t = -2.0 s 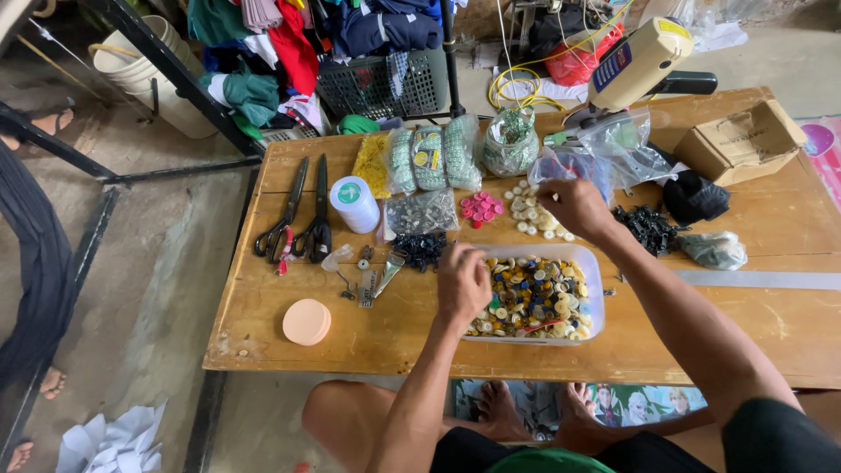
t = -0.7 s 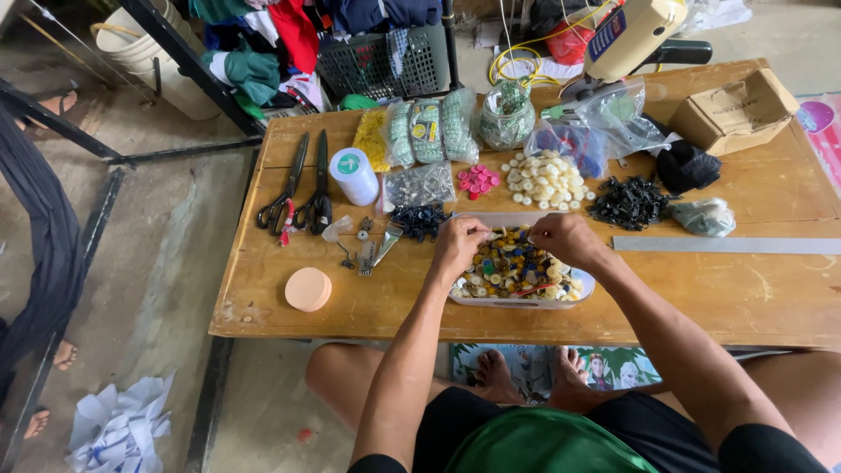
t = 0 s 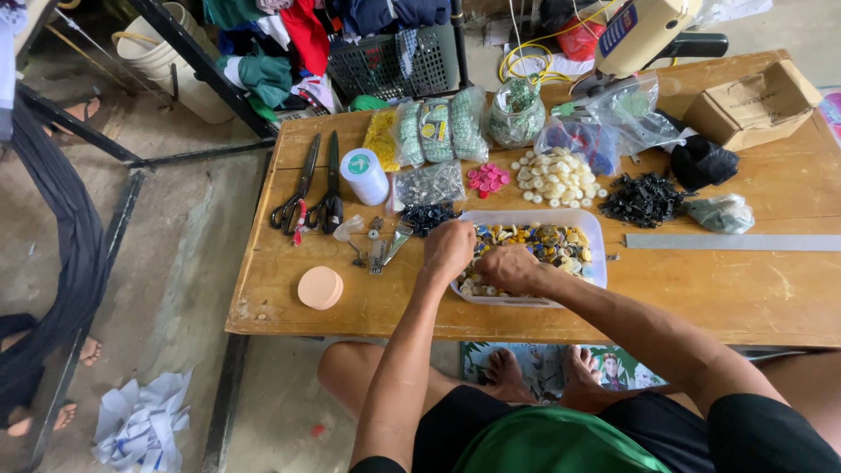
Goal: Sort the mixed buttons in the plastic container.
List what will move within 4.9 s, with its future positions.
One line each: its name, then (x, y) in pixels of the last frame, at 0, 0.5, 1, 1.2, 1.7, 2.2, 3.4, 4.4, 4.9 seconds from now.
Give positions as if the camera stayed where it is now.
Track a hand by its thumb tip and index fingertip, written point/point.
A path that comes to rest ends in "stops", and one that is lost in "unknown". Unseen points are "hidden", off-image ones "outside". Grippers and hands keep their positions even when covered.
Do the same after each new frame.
left hand: (471, 237)/(473, 243) (455, 269)/(458, 252) (470, 257)/(469, 258) (473, 242)/(471, 246) (486, 237)/(483, 242) (448, 206)/(455, 224) (483, 243)/(480, 248) (509, 241)/(507, 231) (526, 239)/(529, 226)
right hand: (480, 278)/(480, 271) (506, 230)/(510, 230) (508, 234)/(511, 227) (514, 223)/(510, 222) (490, 225)/(490, 228) (474, 239)/(475, 236) (540, 216)/(538, 226) (524, 222)/(527, 235) (542, 206)/(517, 225)

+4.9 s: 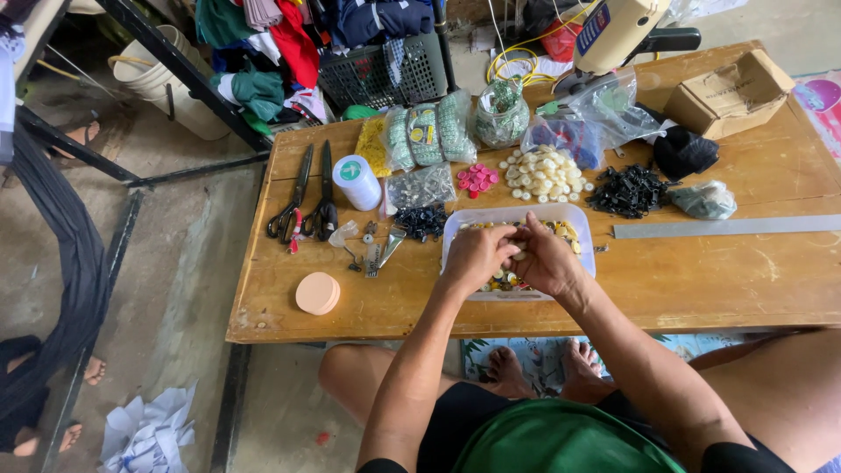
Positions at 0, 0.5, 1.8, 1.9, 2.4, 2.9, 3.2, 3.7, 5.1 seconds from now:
handful of cream buttons: (518, 252) (502, 246) (492, 251) (466, 251) hidden hidden hidden hidden hidden
left hand: (513, 247)/(516, 234) (486, 226)/(498, 236) (464, 219)/(492, 231) (449, 218)/(469, 235) (497, 238)/(496, 240) (488, 229)/(486, 245) (482, 222)/(481, 231) (469, 221)/(472, 225) (504, 263)/(504, 265)
right hand: (529, 214)/(505, 233) (516, 198)/(488, 216) (509, 235)/(505, 231) (530, 229)/(529, 226) (516, 236)/(511, 233) (514, 236)/(516, 237) (517, 239)/(516, 237) (494, 248)/(493, 241) (569, 259)/(569, 262)

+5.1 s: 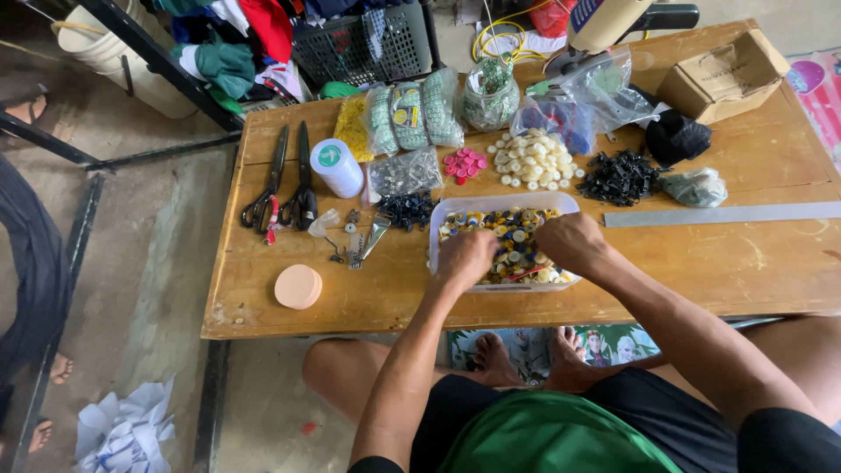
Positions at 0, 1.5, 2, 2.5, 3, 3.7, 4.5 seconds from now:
handful of cream buttons: hidden hidden (490, 242) hidden hidden (513, 237) hidden
left hand: (494, 248)/(493, 250) (549, 243)/(541, 251) (494, 213)/(503, 226) (514, 259)/(511, 259) (518, 227)/(516, 233) (515, 226)/(513, 229) (507, 255)/(508, 258)
right hand: (558, 243)/(558, 246) (573, 240)/(580, 240) (575, 213)/(563, 214) (545, 258)/(545, 257) (538, 230)/(540, 236) (544, 208)/(543, 225) (542, 238)/(545, 245)

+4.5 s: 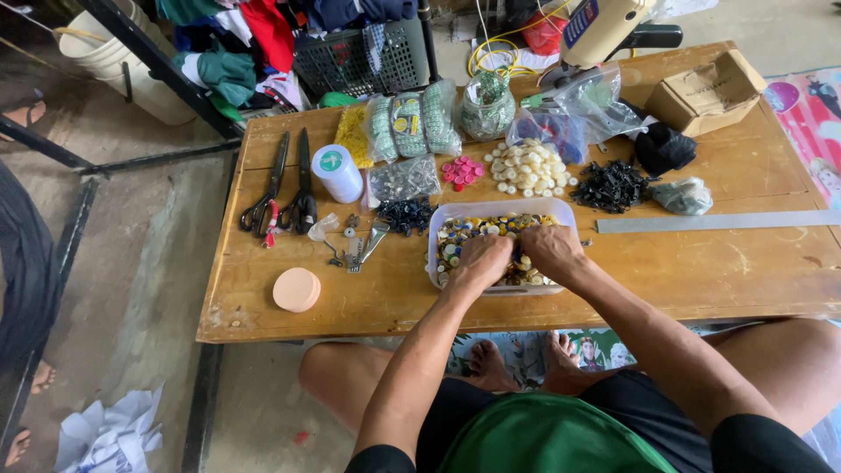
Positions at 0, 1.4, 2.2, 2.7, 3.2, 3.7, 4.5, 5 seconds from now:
handful of cream buttons: hidden (478, 248) (482, 252) (483, 230) (506, 232) (513, 235) hidden hidden
left hand: (500, 259)/(501, 263) (488, 222)/(494, 225) (488, 227)/(497, 230) (467, 212)/(489, 207) (468, 216)/(492, 208) (480, 213)/(506, 203) (496, 262)/(493, 261) (493, 258)/(491, 252)
right hand: (533, 244)/(536, 250) (550, 233)/(552, 239) (551, 229)/(553, 235) (531, 198)/(529, 211) (516, 208)/(504, 210) (529, 213)/(508, 206) (566, 106)/(559, 128) (512, 140)/(522, 136)

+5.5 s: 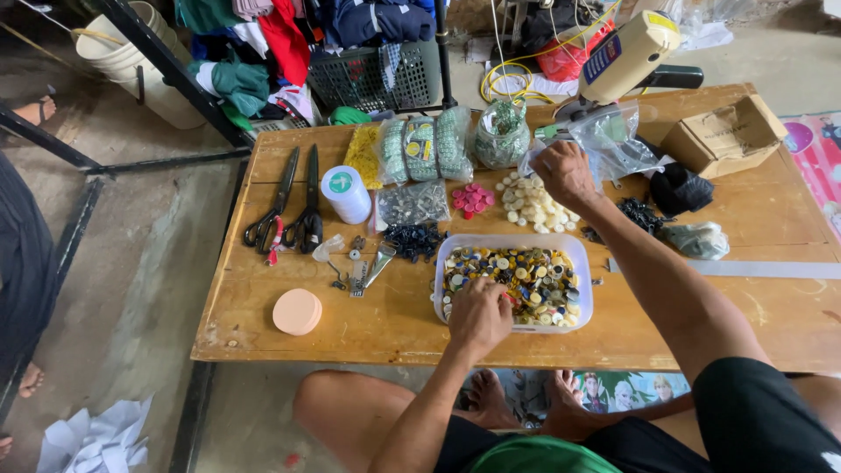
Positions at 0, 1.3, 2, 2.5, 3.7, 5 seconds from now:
left hand: (504, 298)/(505, 292) (473, 292)/(468, 296) (468, 269)/(476, 268) (444, 245)/(450, 237) (431, 239)/(443, 261) (475, 240)/(497, 261)
right hand: (532, 163)/(539, 163) (526, 289)/(524, 283) (497, 294)/(493, 289) (449, 311)/(452, 300) (445, 312)/(455, 299) (496, 261)/(489, 258)

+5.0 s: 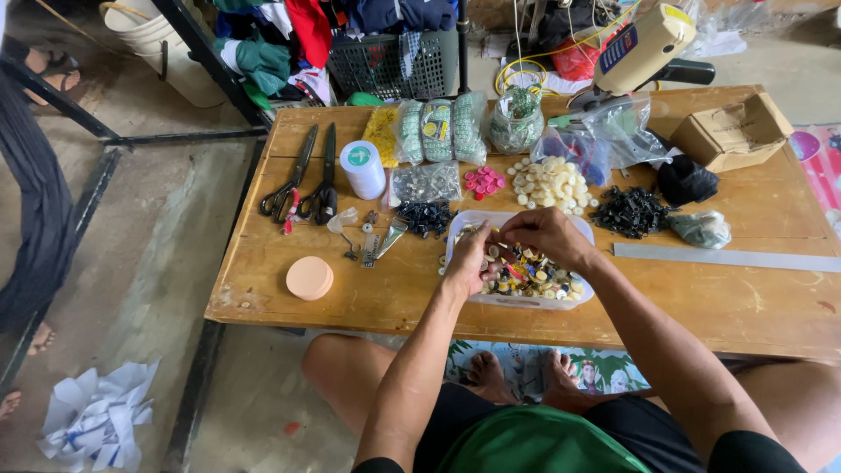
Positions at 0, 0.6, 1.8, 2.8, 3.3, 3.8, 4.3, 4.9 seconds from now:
left hand: (487, 220)/(507, 241) (497, 215)/(513, 242) (442, 214)/(457, 237) (444, 217)/(458, 239) (493, 242)/(491, 247) (497, 264)/(499, 266) (501, 224)/(499, 224) (524, 241)/(533, 240)
right hand: (508, 238)/(500, 235) (509, 243)/(503, 244) (506, 243)/(508, 242) (513, 240)/(514, 237) (503, 242)/(502, 237) (556, 246)/(552, 239) (547, 253)/(544, 249) (555, 238)/(557, 236)

